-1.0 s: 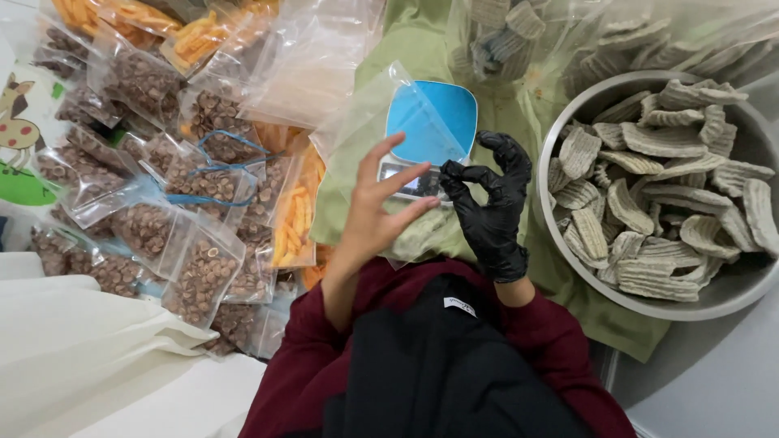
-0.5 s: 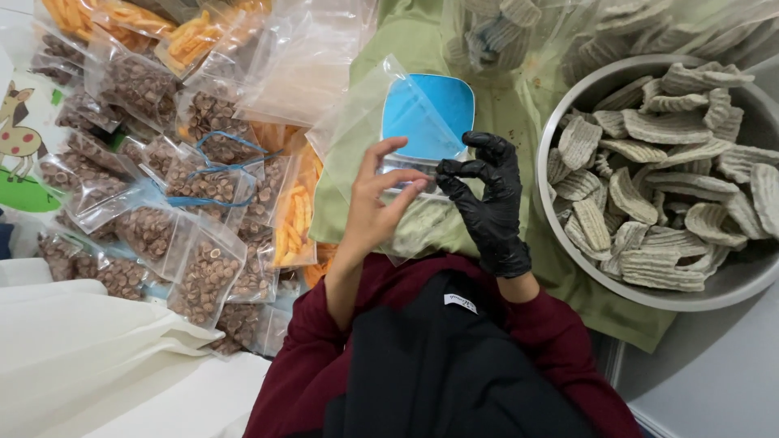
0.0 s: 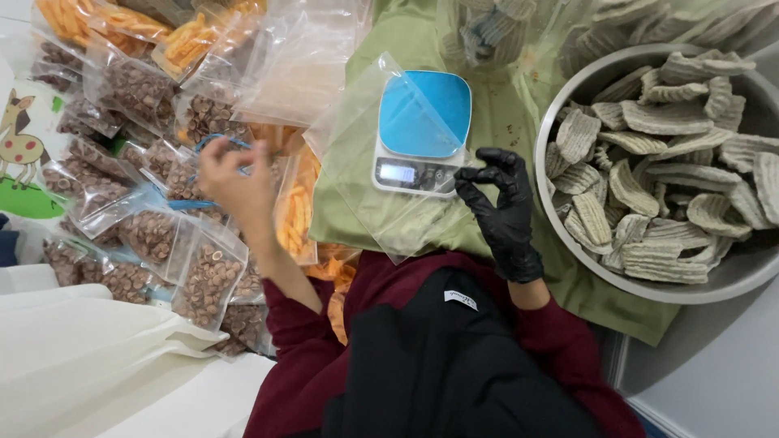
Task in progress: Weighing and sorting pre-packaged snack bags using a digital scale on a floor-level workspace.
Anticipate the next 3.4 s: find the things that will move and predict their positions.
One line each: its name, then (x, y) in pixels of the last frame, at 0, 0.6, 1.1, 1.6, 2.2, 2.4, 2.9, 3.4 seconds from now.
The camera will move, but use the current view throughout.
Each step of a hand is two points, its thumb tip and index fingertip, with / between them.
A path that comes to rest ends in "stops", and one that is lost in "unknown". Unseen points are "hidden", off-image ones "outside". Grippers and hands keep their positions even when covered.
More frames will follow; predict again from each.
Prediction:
clear empty zip bag: (380, 156) (386, 149) (386, 127) (378, 94) (384, 88) stops
left hand: (262, 144)/(259, 161) (297, 142)/(254, 125) (389, 192)/(366, 131) (376, 169)/(391, 140) (382, 164)/(395, 138) stops
right hand: (456, 183)/(467, 171) (468, 208)/(475, 185) (432, 177)/(451, 149) (436, 205)/(431, 179) (433, 199)/(431, 171) (434, 196)/(431, 171) (444, 195)/(446, 172) (447, 196)/(448, 173)

